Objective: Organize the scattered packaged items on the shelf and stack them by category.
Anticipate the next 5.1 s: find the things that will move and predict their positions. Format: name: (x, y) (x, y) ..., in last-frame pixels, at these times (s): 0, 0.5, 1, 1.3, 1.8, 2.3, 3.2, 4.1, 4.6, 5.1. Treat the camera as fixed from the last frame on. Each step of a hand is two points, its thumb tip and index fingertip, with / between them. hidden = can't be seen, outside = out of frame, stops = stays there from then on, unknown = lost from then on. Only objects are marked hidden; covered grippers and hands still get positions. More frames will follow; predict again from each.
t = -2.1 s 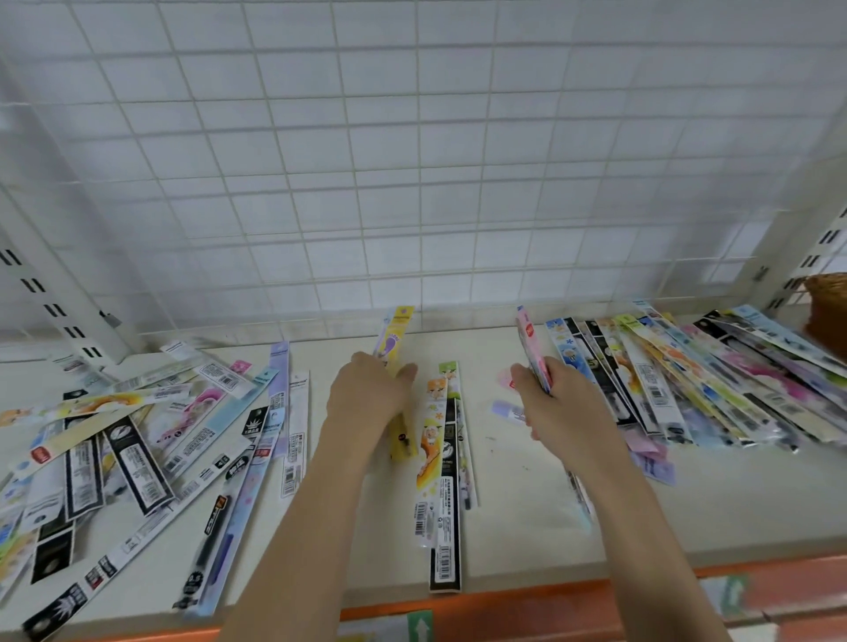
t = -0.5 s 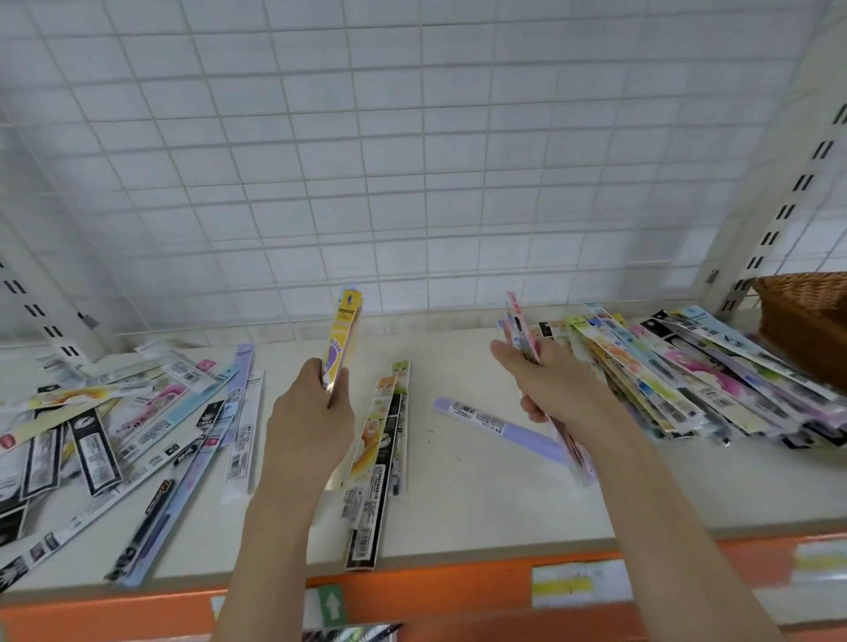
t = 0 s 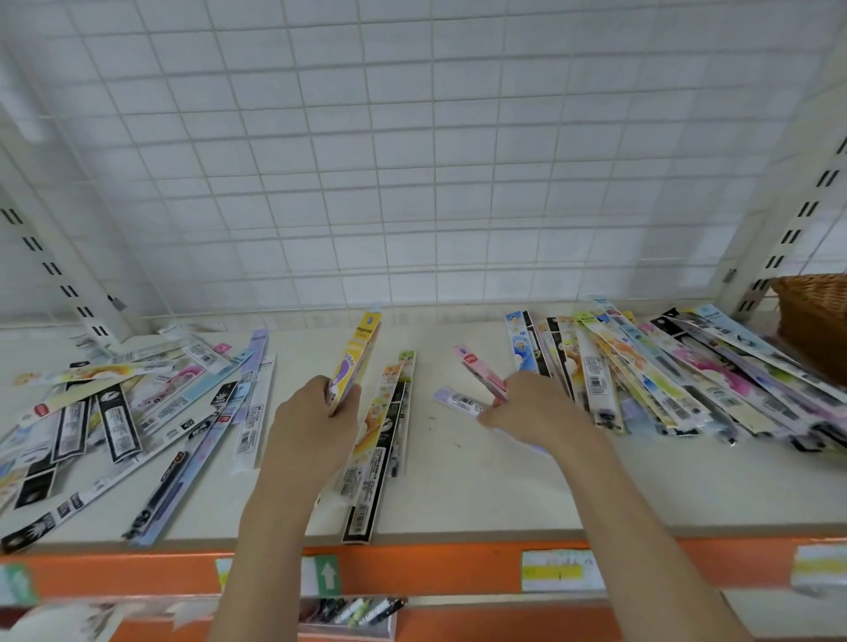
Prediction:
bundle of refill packets with yellow front: (343, 381) (326, 376) (329, 380) (334, 383) (344, 382) (362, 397) (259, 370) (366, 412) (341, 408) (182, 347)
bundle of refill packets with pink front: (494, 384) (517, 346) (525, 341) (522, 348) (512, 333) (515, 344) (444, 371) (461, 368) (431, 363) (402, 371)
lavender refill packet: (483, 412) (473, 380) (482, 313) (486, 335) (506, 325) (509, 333) hidden hidden hidden hidden
black barcode refill packet: (375, 463) (375, 463) (375, 463) (375, 463) (375, 463) (375, 463) (375, 463) (375, 463) (316, 474) (185, 368)
left hand: (352, 380)/(345, 410) (336, 376)/(331, 408) (337, 377)/(329, 410) (351, 375)/(330, 414) (357, 389)/(341, 413) (360, 401)/(346, 413) (285, 360)/(282, 398) (369, 421)/(349, 425) (341, 419)/(331, 428) (200, 344)/(204, 354)
right hand: (483, 414)/(509, 414) (469, 334)/(477, 360) (485, 315)/(481, 324) (471, 329)/(494, 347) (483, 313)/(480, 356) (489, 336)/(493, 355) (433, 387)/(443, 399) (457, 376)/(467, 395) (427, 377)/(434, 392) (393, 397)/(413, 399)

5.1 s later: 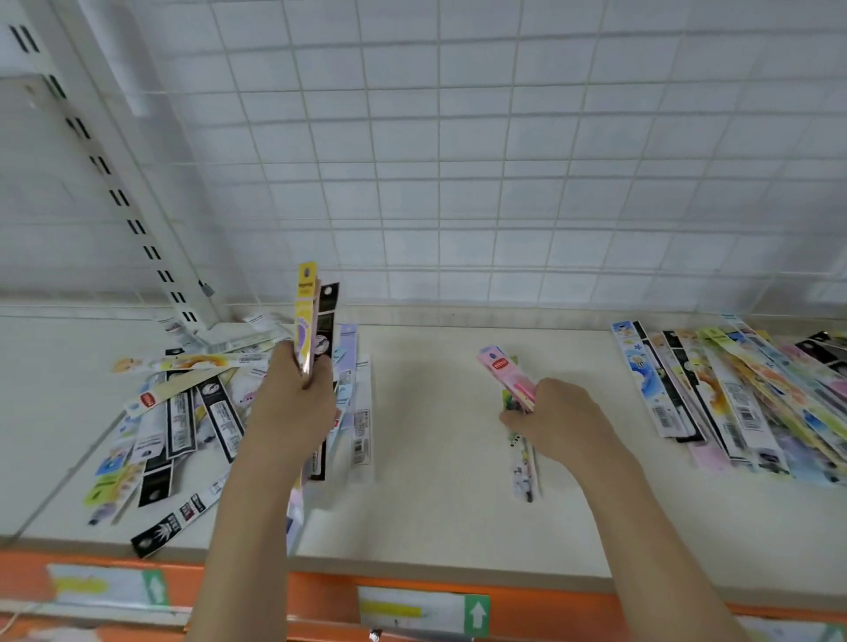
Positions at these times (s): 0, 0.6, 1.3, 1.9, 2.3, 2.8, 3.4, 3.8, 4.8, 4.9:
bundle of refill packets with yellow front: (307, 351) (207, 369) (209, 388) (172, 383) (150, 377) (180, 325) (172, 321) (108, 337) (123, 348) (161, 329)
bundle of refill packets with pink front: (517, 384) (401, 378) (415, 384) (357, 338) (360, 332) (353, 337) (328, 327) (285, 313) (321, 334) (341, 339)
black barcode refill packet: (322, 377) (222, 371) hidden hidden hidden hidden hidden hidden hidden hidden
green-topped clear refill packet: (520, 443) (416, 420) hidden hidden hidden hidden hidden hidden hidden hidden
white barcode refill packet: (361, 421) (361, 421) (436, 435) hidden hidden hidden hidden hidden hidden hidden
long lavender refill packet: (345, 368) (345, 368) (345, 368) (345, 368) (374, 383) (374, 375) (351, 367) hidden hidden hidden
yellow and white cartoon refill packet: (188, 361) (188, 361) (188, 361) (188, 361) (188, 361) (213, 360) (182, 342) hidden hidden hidden
left hand: (325, 349)/(328, 359) (241, 366)/(217, 399) (233, 406)/(199, 425) (190, 389)/(153, 422) (175, 382)/(135, 418) (182, 347)/(175, 350) (174, 359)/(163, 358) (123, 368)/(105, 372) (150, 367)/(116, 389) (186, 357)/(147, 376)
right hand: (507, 411)/(532, 416) (379, 399)/(410, 403) (409, 419)/(416, 412) (346, 361)/(364, 367) (367, 357)/(372, 356) (337, 352)/(359, 360) (319, 346)/(335, 352) (292, 331)/(294, 339) (303, 352)/(336, 363) (317, 358)/(359, 373)

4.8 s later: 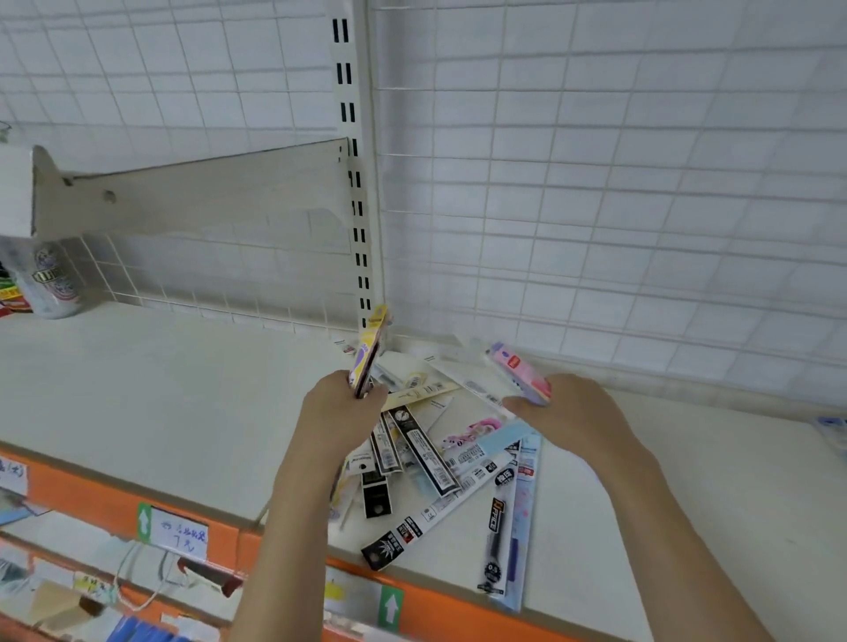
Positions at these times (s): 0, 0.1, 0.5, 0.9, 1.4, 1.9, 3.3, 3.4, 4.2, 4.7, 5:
bundle of refill packets with yellow front: (364, 367) (389, 355) (426, 371) (417, 375) (379, 355) (375, 355) (702, 404) (738, 415) outside (814, 460) (837, 477)
bundle of refill packets with pink front: (528, 381) (552, 390) (594, 414) (551, 398) (495, 359) (483, 349) outside outside outside outside outside
cream refill packet with red logo: (417, 394) (417, 394) (417, 394) (417, 394) (402, 399) (387, 403) hidden hidden hidden hidden hidden
small white refill packet: (470, 385) (470, 385) (470, 385) (470, 385) (470, 385) (490, 356) hidden hidden hidden hidden hidden
left hand: (378, 387)/(358, 403) (402, 383)/(379, 395) (407, 398)/(402, 393) (401, 400)/(394, 401) (378, 378)/(380, 388) (392, 374)/(395, 383) (796, 403)/(789, 407) outside/(836, 422) outside outside outside
right hand: (505, 396)/(543, 413) (521, 405)/(568, 427) (593, 433)/(600, 448) (552, 422)/(555, 431) (504, 386)/(506, 386) (490, 364)/(501, 370) outside outside outside outside outside

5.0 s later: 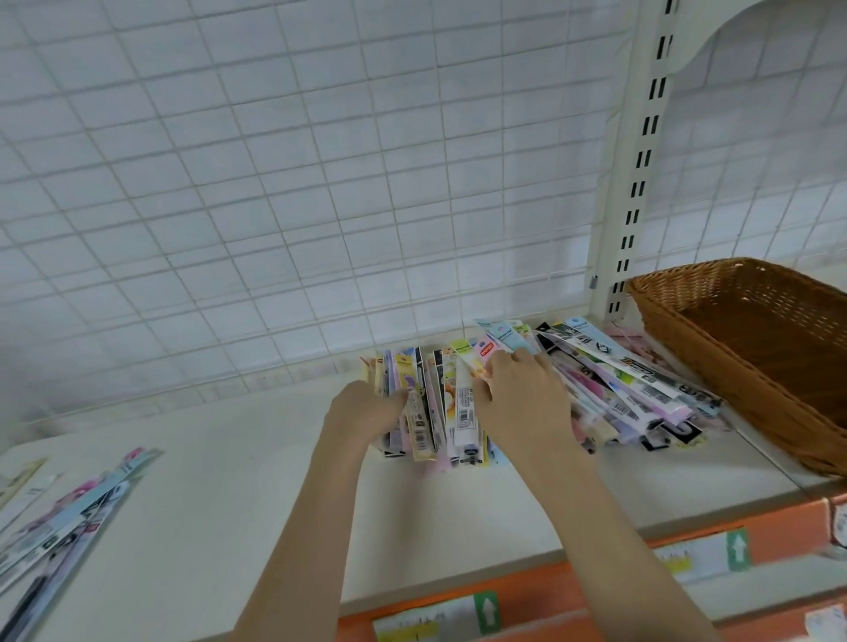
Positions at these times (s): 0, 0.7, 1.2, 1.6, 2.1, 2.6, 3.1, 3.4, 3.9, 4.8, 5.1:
bundle of refill packets with yellow front: (389, 400) (356, 396) stops
bundle of refill packets with pink front: (487, 357) (436, 368) hidden hidden hidden hidden hidden hidden hidden hidden hidden
pale blue refill packet with red logo: (71, 569) (71, 569) (71, 569) (71, 569) (145, 507) (124, 522) hidden hidden hidden hidden hidden
black and white pen refill packets: outside outside outside outside outside (2, 590) (95, 529) (88, 536) (59, 539) outside outside
left hand: (403, 387)/(387, 413) (74, 530)/(79, 539) outside outside outside outside (19, 563)/(19, 553) outside/(15, 526) outside outside outside
right hand: (480, 369)/(493, 366) (215, 480)/(231, 469) (84, 520)/(102, 524) (62, 540)/(71, 560) (124, 491)/(135, 481) (111, 527)/(103, 540) (168, 487)/(188, 496) (161, 495)/(181, 500) (135, 496)/(160, 493) (16, 495)/(39, 527) outside

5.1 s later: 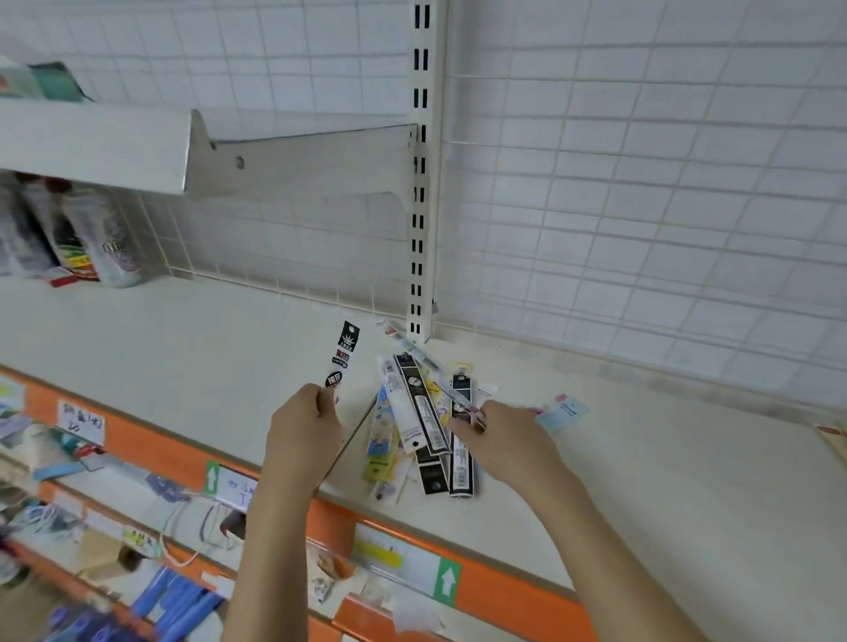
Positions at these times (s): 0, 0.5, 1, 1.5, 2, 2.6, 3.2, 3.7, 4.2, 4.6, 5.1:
black and white pen refill packets: (463, 404) (512, 420) (524, 420) (505, 412) (432, 385) (504, 403) (607, 428) (605, 434) (566, 409) (542, 412) (573, 434)
long white refill packets with black ends: (332, 381) (373, 377) (393, 359) (333, 341) (322, 358) (392, 374) (473, 391) (420, 342) (402, 358) (387, 352) (410, 352)
light blue barcode refill packet: (536, 425) (536, 425) (536, 425) (536, 425) (536, 425) (536, 425) (536, 425) (536, 425) (536, 425) (540, 451) (593, 488)
black barcode refill packet: (461, 437) (512, 423) hidden hidden hidden hidden hidden hidden hidden hidden hidden
black barcode refill packet: (422, 404) (422, 404) (422, 404) (422, 404) (422, 404) (500, 415) hidden hidden hidden hidden hidden
black refill packet: (430, 466) (430, 466) (430, 466) (430, 466) (430, 466) (430, 466) (474, 409) (438, 351) (409, 374) hidden hidden
clear white refill packet: (401, 404) (401, 404) (395, 412) (370, 332) hidden hidden hidden hidden hidden hidden hidden
left hand: (323, 385)/(333, 411) (393, 373)/(368, 397) (400, 386)/(385, 392) (353, 335)/(372, 343) (328, 349)/(326, 352) (403, 376)/(388, 399) (460, 412)/(450, 410) (422, 346)/(439, 368) (424, 366)/(405, 345) (380, 373)/(388, 372) (418, 356)/(403, 388)
right hand: (454, 413)/(477, 436) (502, 418)/(514, 415) (512, 419)/(530, 437) (499, 418)/(513, 436) (402, 393)/(437, 408) (501, 416)/(511, 425) (587, 416)/(590, 444) (585, 430)/(579, 440) (529, 405)/(556, 442) (537, 435)/(552, 443) (572, 455)/(590, 454)

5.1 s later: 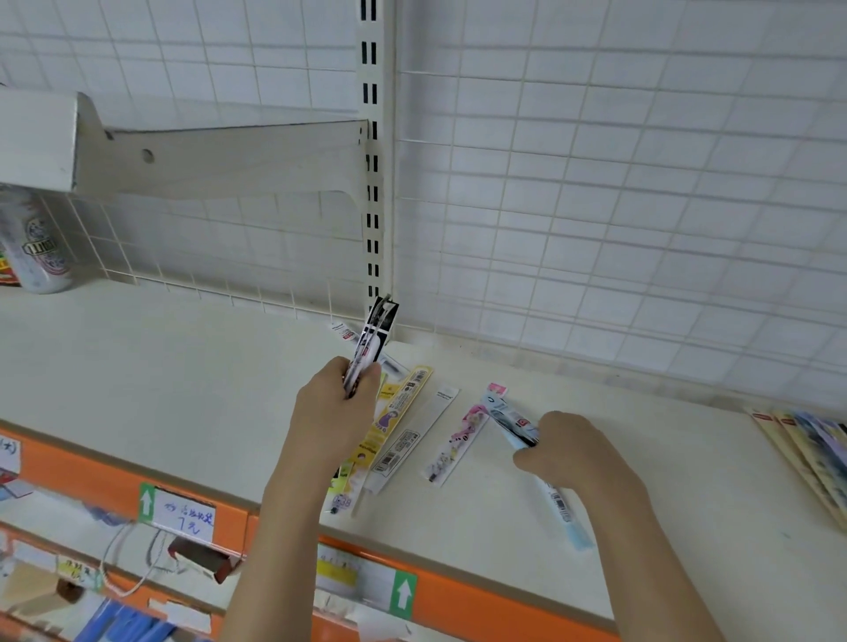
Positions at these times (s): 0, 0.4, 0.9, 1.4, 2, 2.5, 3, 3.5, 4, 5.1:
black and white pen refill packets: (525, 437) (506, 401) (469, 413) (572, 423) (597, 424) (598, 419) (490, 412) (413, 413) (491, 421) (441, 414)
long white refill packets with black ends: (364, 357) (339, 364) (349, 379) (401, 382) (413, 386) (391, 353) (295, 347) (300, 375) (371, 397) (274, 363)
pink patterned refill packet: (463, 436) (463, 436) (469, 448) (583, 463) hidden hidden hidden hidden hidden hidden
yellow refill packet: (393, 417) (393, 417) (393, 417) (393, 417) (394, 426) (394, 434) (302, 343) hidden hidden hidden
translucent barcode refill packet: (412, 438) (412, 438) (412, 438) (412, 438) (412, 438) (412, 438) (412, 438) (404, 441) (484, 454) hidden
purple cartoon refill packet with yellow tip: (355, 477) (355, 477) (355, 477) (355, 477) (355, 477) (355, 477) (355, 477) (355, 477) (365, 433) (276, 359)
left hand: (372, 361)/(357, 395) (351, 368)/(332, 404) (364, 397)/(330, 421) (401, 403)/(379, 406) (384, 412)/(380, 407) (405, 362)/(387, 397) (307, 341)/(307, 346) (320, 386)/(302, 404) (374, 430)/(347, 433) (299, 373)/(276, 392)
right hand: (529, 454)/(546, 453) (502, 411)/(519, 416) (471, 432)/(479, 439) (557, 430)/(568, 435) (581, 425)/(591, 449) (586, 429)/(590, 438) (480, 427)/(492, 432) (406, 429)/(428, 430) (497, 441)/(505, 447) (443, 435)/(456, 440)

